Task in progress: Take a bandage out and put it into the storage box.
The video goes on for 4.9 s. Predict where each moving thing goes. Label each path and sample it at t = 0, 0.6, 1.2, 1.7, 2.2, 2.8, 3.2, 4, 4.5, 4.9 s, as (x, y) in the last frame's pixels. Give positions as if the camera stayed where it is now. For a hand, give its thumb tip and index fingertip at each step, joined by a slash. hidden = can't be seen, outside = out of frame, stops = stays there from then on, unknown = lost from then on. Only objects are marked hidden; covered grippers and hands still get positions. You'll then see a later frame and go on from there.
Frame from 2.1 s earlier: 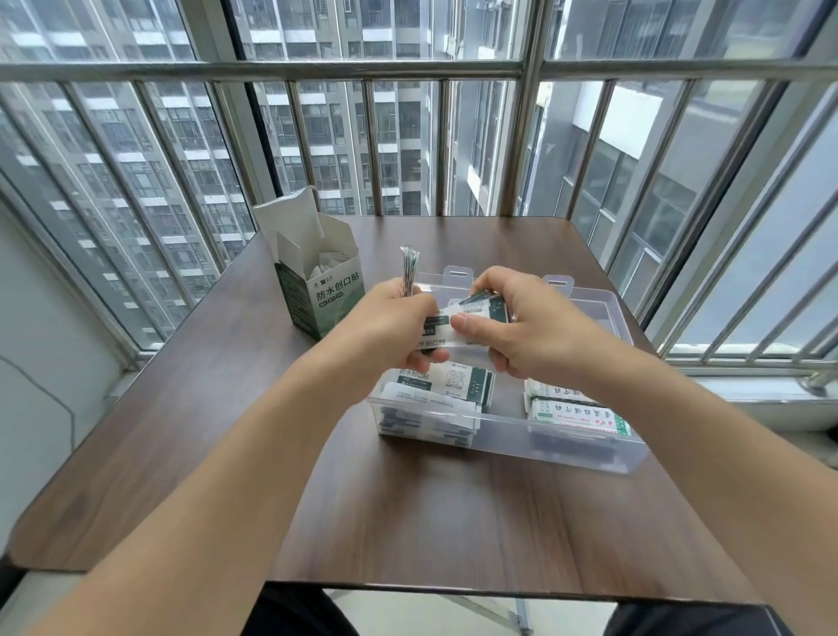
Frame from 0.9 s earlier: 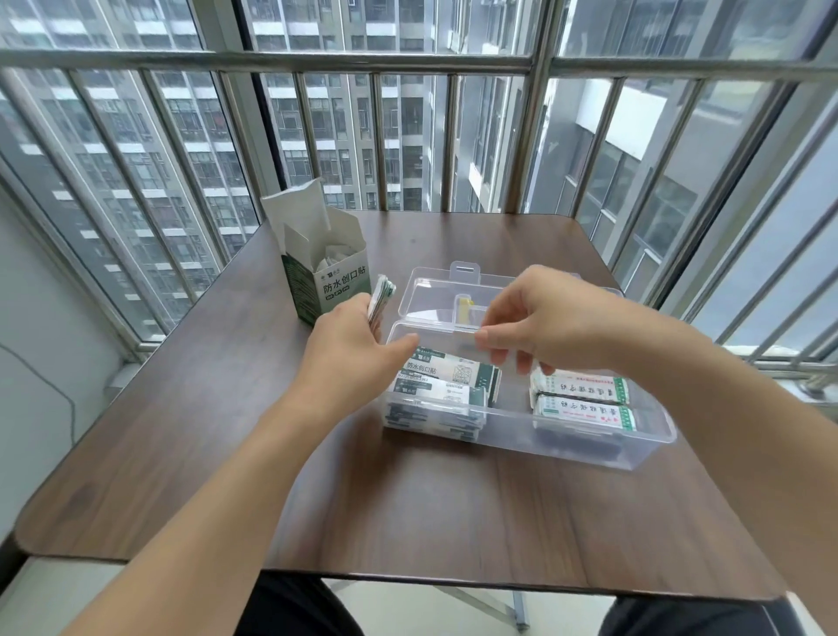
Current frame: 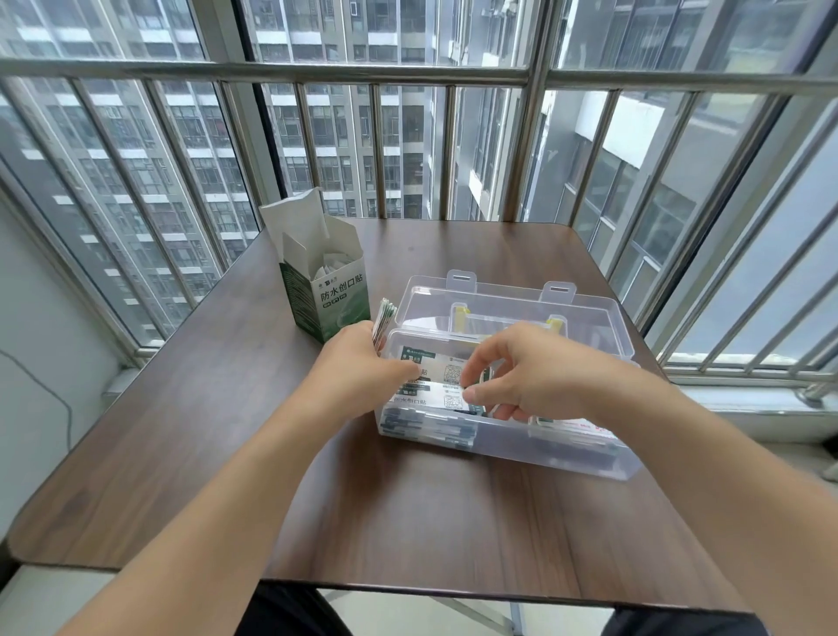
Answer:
small stack of dark green and white bandages: (441, 368) (437, 360) (443, 378) (440, 376) (435, 378) (436, 375) (438, 377) (430, 380) (424, 380) (423, 383)
left hand: (417, 365)/(403, 354) (423, 351)/(402, 352) (419, 350)/(402, 354) (419, 364)/(401, 357) (418, 360)/(399, 354) (428, 390)/(422, 361) (431, 396)/(420, 354) (431, 408)/(417, 363) (431, 408)/(414, 368) (438, 411)/(418, 367)
right hand: (460, 399)/(465, 394) (434, 396)/(453, 412) (503, 376)/(483, 381) (503, 375)/(481, 363) (483, 375)/(452, 360) (474, 384)/(447, 365) (475, 394)/(446, 369) (428, 399)/(405, 386) (430, 386)/(420, 382) (439, 389)/(431, 379)

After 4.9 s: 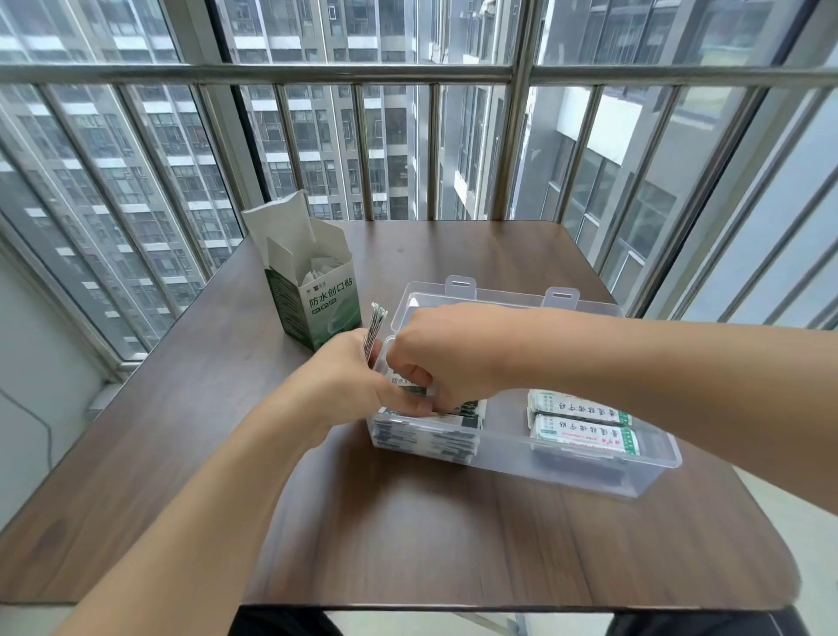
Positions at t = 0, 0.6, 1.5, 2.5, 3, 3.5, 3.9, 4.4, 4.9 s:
small stack of dark green and white bandages: (419, 388) (420, 384) (439, 396) (431, 389) (430, 391) (428, 388) (419, 395) stops
left hand: (436, 416)/(413, 372) (435, 414)/(408, 374) (428, 414)/(419, 365) (425, 420)/(409, 369) (422, 427)/(405, 369) (415, 422)/(405, 372) (413, 422)/(410, 376) stops
right hand: (436, 394)/(427, 383) (426, 396)/(405, 371) (468, 402)/(430, 373) (473, 401)/(428, 383) (423, 407)/(448, 377) (441, 425)/(429, 385) (459, 428)/(427, 389) (429, 400)/(421, 383) (431, 405)/(407, 380)

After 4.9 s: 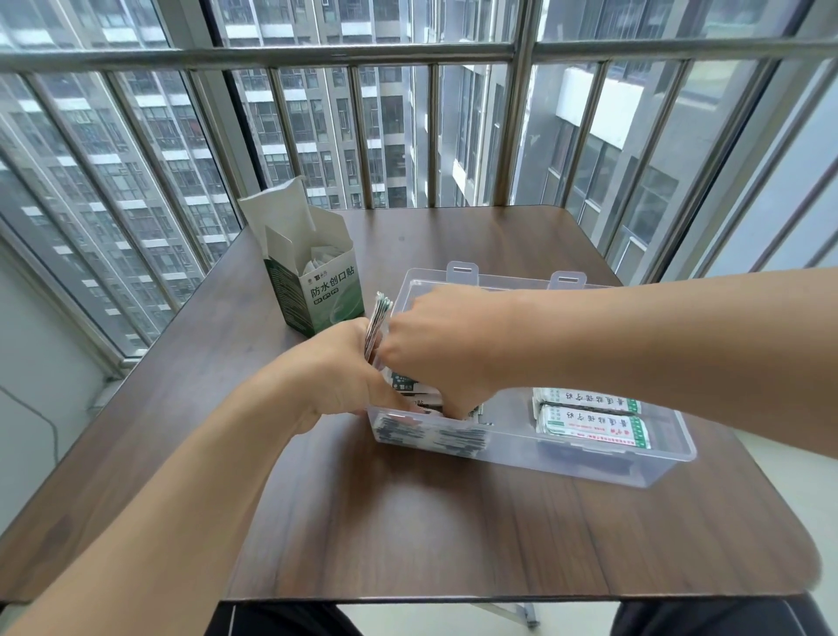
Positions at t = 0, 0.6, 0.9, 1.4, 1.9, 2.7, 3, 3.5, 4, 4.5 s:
small stack of dark green and white bandages: (419, 386) (417, 382) (415, 382) (414, 372) (435, 372) stops
small stack of white bandages with red print and green ends: (377, 324) (376, 323) (376, 323) (375, 323) (373, 326) (354, 301) (524, 281) (600, 332) (587, 355) (573, 397)
left hand: (415, 416)/(411, 369) (428, 426)/(419, 365) (424, 419)/(408, 366) (414, 408)/(410, 363) (412, 410)/(405, 368) (431, 373)/(361, 340) (550, 292)/(537, 320) (605, 373)/(609, 369) (611, 356)/(607, 378) (564, 412)/(556, 386)
right hand: (438, 395)/(413, 370) (427, 388)/(408, 353) (427, 379)/(418, 355) (423, 376)/(415, 353) (473, 413)/(528, 429) (519, 355)/(535, 366) (587, 346)/(545, 214) (600, 366)/(562, 307) (577, 374)/(584, 362) (603, 404)/(646, 387)

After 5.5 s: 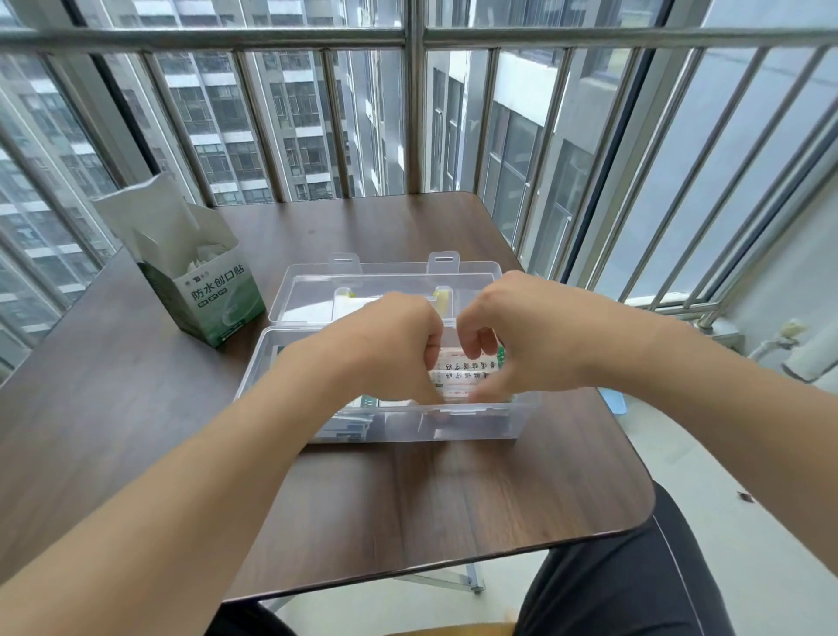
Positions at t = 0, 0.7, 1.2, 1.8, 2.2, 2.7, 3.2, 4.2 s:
open green and white bandage carton: (199, 275) (199, 275) (176, 270) (176, 274) (183, 276) (183, 290) (177, 287) (177, 287)
thick bunch of wrapped bandages: hidden hidden hidden hidden hidden (225, 198) (246, 261) (381, 323)
left hand: (434, 396)/(424, 368) (207, 328)/(35, 258) (213, 317)/(160, 270) (213, 313)/(155, 274) (219, 325)/(154, 283) (225, 328)/(156, 289) (284, 241)/(318, 256) (416, 310)/(441, 302)
right hand: (461, 395)/(471, 360) (214, 222)/(169, 229) (205, 287)/(216, 262) (190, 289)/(195, 275) (200, 267)/(199, 266) (234, 211)/(232, 224) (268, 288)/(256, 322) (436, 278)/(433, 289)

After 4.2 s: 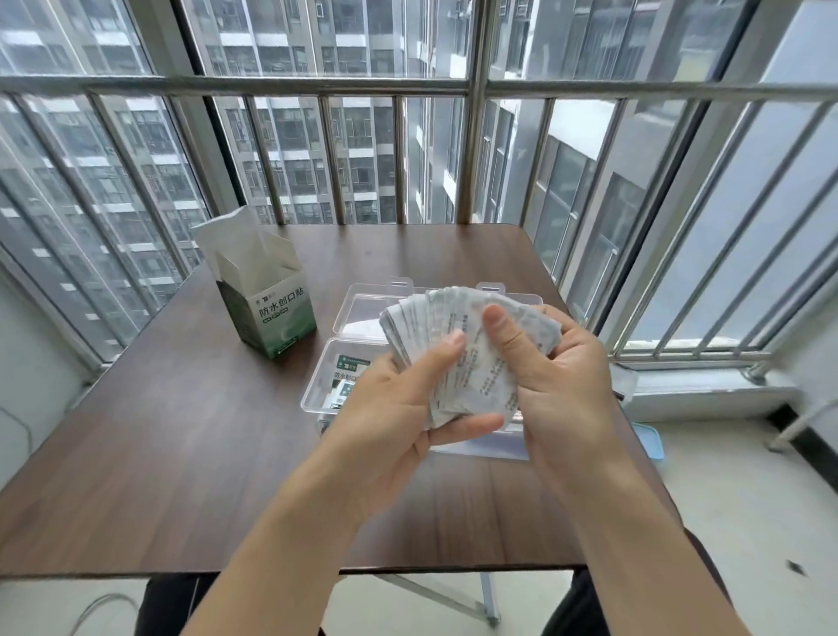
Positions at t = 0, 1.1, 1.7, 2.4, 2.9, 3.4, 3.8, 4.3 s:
thick bunch of wrapped bandages: (439, 344) (343, 302) (285, 325) (299, 353) stops
small stack of dark green and white bandages: (511, 351) (497, 332) (352, 376) (358, 392) (355, 392) (362, 386) (354, 387) (349, 387)
left hand: (471, 336)/(491, 331) (375, 307)/(393, 307) (303, 318)/(307, 345) (339, 363)/(336, 375) (335, 362)/(327, 379) stops
right hand: (489, 310)/(483, 319) (478, 275)/(473, 294) (332, 337)/(371, 378) (340, 390)/(357, 398) (358, 384)/(355, 383) (368, 385)/(379, 386) (377, 388)/(371, 374) (376, 376)/(364, 373)

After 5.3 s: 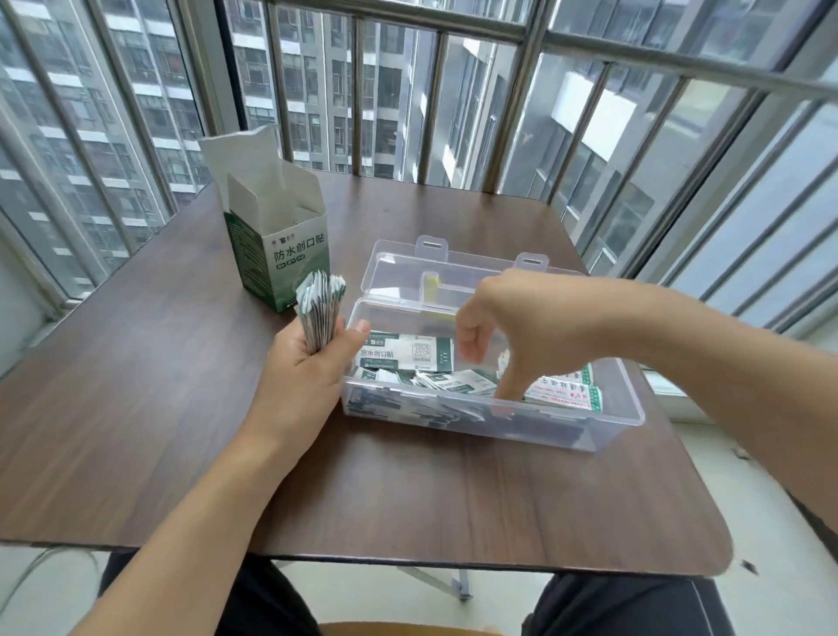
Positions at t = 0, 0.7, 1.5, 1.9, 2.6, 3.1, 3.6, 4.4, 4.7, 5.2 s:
clear plastic storage box: (483, 353) (483, 353) (483, 353) (483, 353) (478, 342) (484, 345) (486, 344) (486, 336) (491, 338) (472, 328)
thick bunch of wrapped bandages: (318, 308) (327, 311) (330, 313) (333, 314) (334, 317) (346, 300) (350, 296) (357, 279) (360, 298) (364, 320)
small stack of dark green and white bandages: (406, 351) (403, 348) (400, 347) (412, 350) (413, 354) (419, 355) (417, 346) (422, 338) (431, 342) (445, 343)
left hand: (373, 318)/(344, 353) (384, 338)/(373, 347) (376, 310)/(378, 335) (381, 335)/(373, 345) (389, 355)/(379, 352) (387, 339)/(374, 343) (400, 329)/(381, 333) (393, 313)/(383, 323) (409, 346)/(390, 344) (414, 340)/(407, 351)
right hand: (492, 416)/(469, 364) (467, 396)/(469, 379) (422, 349)/(418, 338) (472, 362)/(502, 358) (440, 328)/(474, 340) (462, 390)/(477, 384) (452, 393)/(477, 375) (456, 393)/(476, 367) (469, 380)/(488, 368) (456, 371)/(483, 333)

